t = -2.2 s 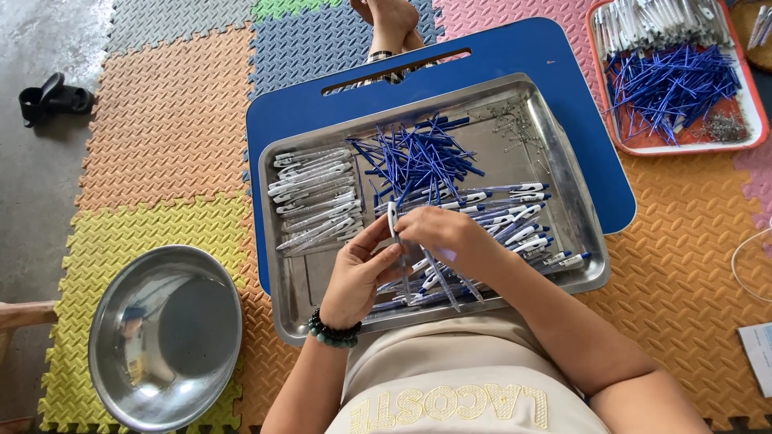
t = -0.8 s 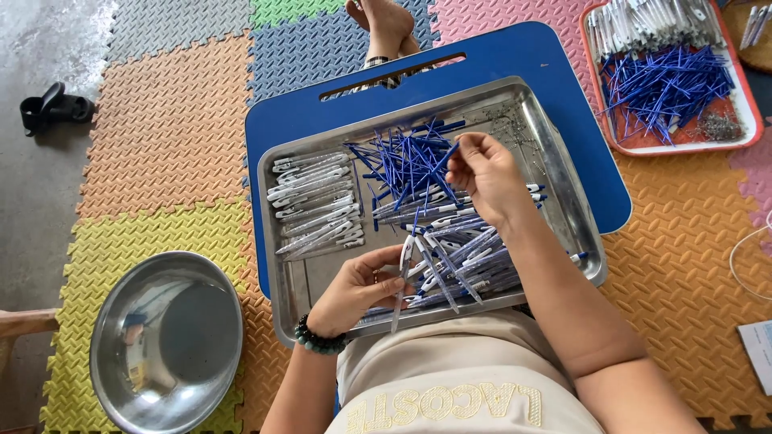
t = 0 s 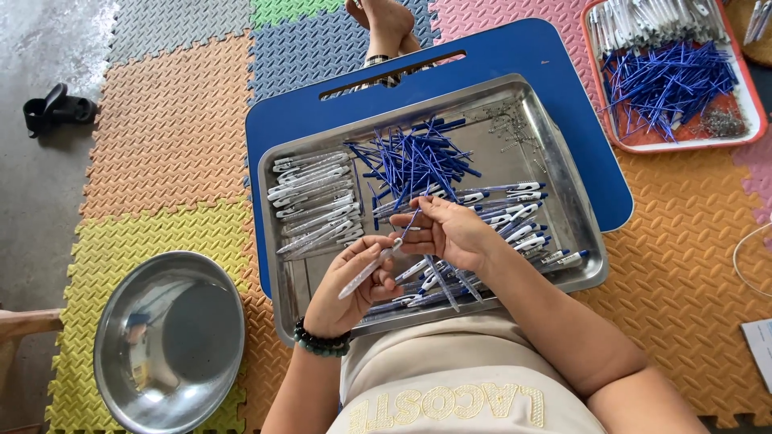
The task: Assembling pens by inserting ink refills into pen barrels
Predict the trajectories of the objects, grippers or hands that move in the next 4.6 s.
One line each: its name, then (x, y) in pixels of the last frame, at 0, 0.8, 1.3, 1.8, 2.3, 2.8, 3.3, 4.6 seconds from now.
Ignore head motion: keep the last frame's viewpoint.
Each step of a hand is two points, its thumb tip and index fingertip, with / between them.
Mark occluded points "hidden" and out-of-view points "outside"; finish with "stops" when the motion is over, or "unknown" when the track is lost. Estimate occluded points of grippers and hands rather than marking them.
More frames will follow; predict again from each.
clear pen barrel with white clip: (368, 270) (306, 229) stops
clear pen barrel with white clip: hidden (393, 284) (404, 277) (392, 277) (398, 257) (397, 257) (395, 254) (399, 274)
thin blue ink refill: (413, 219) (539, 117) (561, 111) (482, 170) (446, 231) (443, 243) (442, 252) hidden
left hand: (371, 246)/(387, 239) (355, 237)/(352, 223) (402, 289)/(395, 279) (391, 282)/(395, 273) (397, 259)/(386, 224) (399, 259)/(384, 224) (399, 255)/(382, 224) (401, 267)/(399, 235)
right hand: (426, 198)/(419, 203) (533, 113)/(537, 118) (560, 108)/(553, 114) (451, 189)/(458, 189) (402, 246)/(412, 238) (401, 252)/(411, 246) (398, 250)/(404, 250) (436, 167)/(467, 131)

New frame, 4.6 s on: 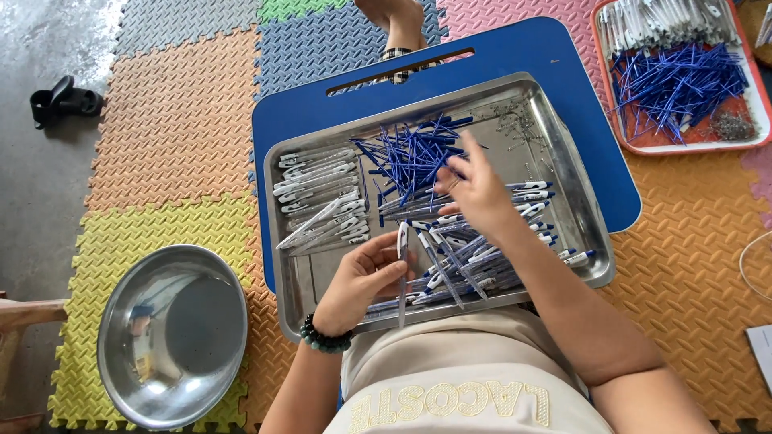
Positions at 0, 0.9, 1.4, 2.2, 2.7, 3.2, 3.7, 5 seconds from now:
clear pen barrel with white clip: (402, 271) (374, 279) (286, 194) hidden hidden hidden hidden hidden
clear pen barrel with white clip: hidden hidden hidden hidden (413, 291) (397, 248) (393, 251) (403, 258)
thin blue ink refill: hidden (423, 212) (528, 126) (546, 102) (511, 160) (470, 204) (484, 201) (452, 249)
left hand: (404, 265)/(403, 232) (376, 259)/(389, 254) (291, 215)/(275, 178) (420, 308)/(421, 288) (401, 297)/(408, 289) (383, 261)/(386, 252) (402, 263)/(399, 231) (404, 259)/(396, 221)
right hand: (441, 165)/(472, 130) (441, 193)/(425, 193) (527, 125)/(527, 116) (534, 108)/(533, 116) (474, 186)/(476, 172) (443, 232)/(445, 230) (440, 222)/(440, 218) (407, 255)/(412, 247)

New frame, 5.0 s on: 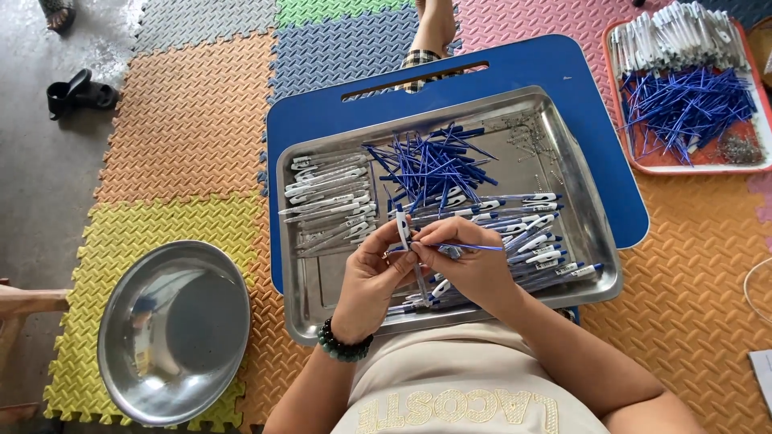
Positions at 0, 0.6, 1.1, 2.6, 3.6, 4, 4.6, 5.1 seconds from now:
clear pen barrel with white clip: (411, 254) (408, 252) (417, 259) (379, 276) hidden hidden hidden hidden
clear pen barrel with white clip: (452, 245) (452, 245) (452, 245) (452, 245) (452, 245) (450, 252) (410, 264) (410, 260)
thin blue ink refill: (461, 247) (452, 274) hidden hidden hidden hidden hidden hidden
thin blue ink refill: hidden hidden hidden (424, 217) (565, 125) (565, 121) (449, 213) (453, 241)
left hand: (413, 255)/(405, 217) (410, 251)/(400, 219) (415, 257)/(412, 227) (384, 259)/(394, 254) (412, 261)/(407, 248) (412, 263)/(411, 250) (405, 253)/(398, 213) (412, 260)/(395, 214)
right hand: (416, 250)/(421, 243) (413, 253)/(405, 248) (425, 190)/(424, 199) (428, 218)/(409, 224) (558, 127)/(557, 129) (545, 129)/(546, 134) (425, 231)/(431, 222) (413, 253)/(418, 245)

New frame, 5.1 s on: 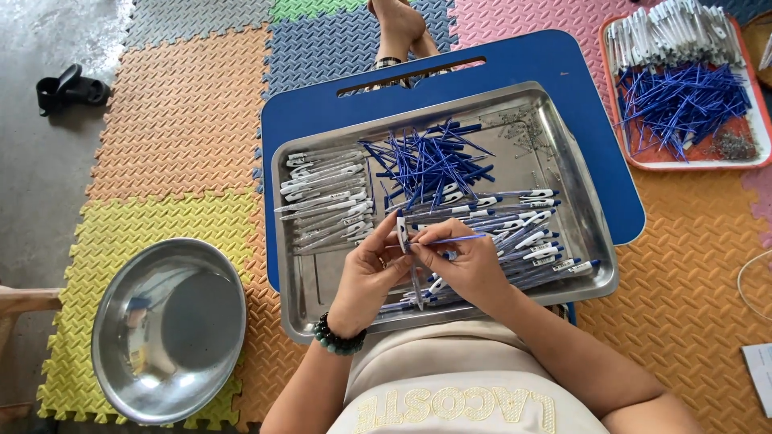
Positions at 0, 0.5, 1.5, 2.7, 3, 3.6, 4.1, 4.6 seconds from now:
clear pen barrel with white clip: (410, 259) (411, 259) (412, 263) (396, 279) (382, 278) (341, 220) hidden hidden
thin blue ink refill: hidden hidden hidden (427, 214) (431, 226) (501, 164) (498, 170) hidden
left hand: (411, 259)/(394, 213) (413, 258)/(392, 213) (414, 260)/(403, 224) (395, 260)/(405, 245) (387, 255)/(397, 250) (345, 227)/(344, 209) (385, 264)/(383, 249) (393, 260)/(392, 255)
right hand: (412, 252)/(417, 244) (413, 250)/(421, 244) (432, 187)/(427, 190) (438, 204)/(419, 204) (436, 213)/(419, 215) (498, 159)/(477, 157) (484, 173)/(488, 171) (453, 261)/(466, 259)

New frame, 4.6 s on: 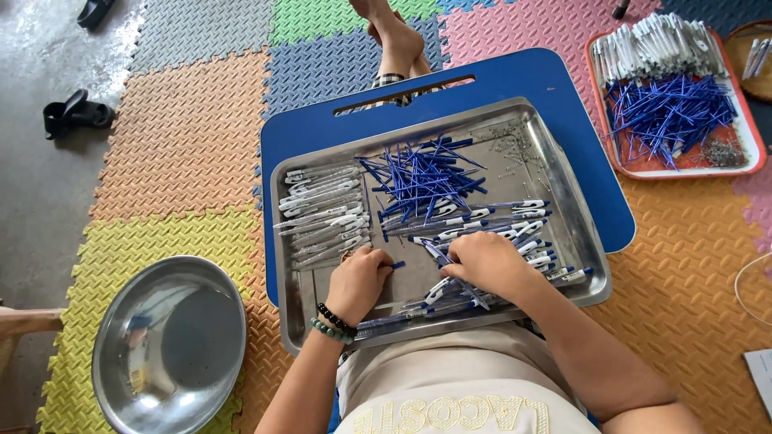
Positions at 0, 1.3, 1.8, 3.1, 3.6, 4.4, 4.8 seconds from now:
clear pen barrel with white clip: (456, 275) (413, 275) (411, 271) (407, 272) (411, 289) (386, 279) (370, 286)
left hand: (389, 270)/(388, 266) (398, 257)/(400, 241) (411, 268)/(401, 234) (409, 270)/(397, 236) (414, 286)/(415, 251) (389, 260)/(400, 256) (374, 268)/(387, 267)
right hand: (448, 270)/(461, 268) (417, 256)/(419, 248) (415, 257)/(417, 248) (423, 193)/(447, 178) (422, 204)/(418, 210) (414, 237)/(395, 239) (429, 220)/(410, 218)

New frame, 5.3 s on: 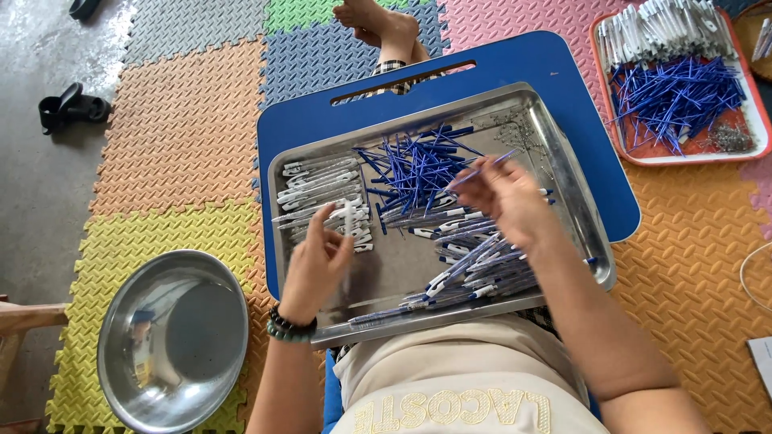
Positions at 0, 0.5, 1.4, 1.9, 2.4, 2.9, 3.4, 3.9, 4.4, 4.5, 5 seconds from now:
clear pen barrel with white clip: (347, 235) (324, 213) hidden hidden hidden hidden hidden hidden hidden hidden hidden
clear pen barrel with white clip: hidden hidden (420, 231) (407, 252) (401, 258) (409, 251) (410, 252) (409, 248) (398, 252) (400, 254) (415, 272)
thin blue ink refill: (481, 171) (556, 99) (514, 164) (485, 195) (473, 212) (464, 229) (458, 240) (448, 264) (448, 193) (444, 173) hidden
left hand: (348, 240)/(333, 206) (352, 212)/(353, 203) (412, 249)/(410, 201) (408, 280)/(403, 224) (403, 256)/(403, 226) (406, 249)/(405, 216) (409, 253)/(406, 221) (408, 252)/(400, 223) (395, 248)/(389, 221) (398, 250)/(391, 223) (416, 271)/(414, 243)
right hand: (491, 160)/(482, 164) (556, 90)/(548, 97) (513, 153)/(505, 166) (464, 214)/(466, 211) (445, 238)/(450, 228) (421, 238)/(428, 232) (415, 246)/(423, 239) (413, 246)/(416, 249) (433, 212)/(443, 184) (429, 197)/(457, 160) (419, 218)/(419, 220)

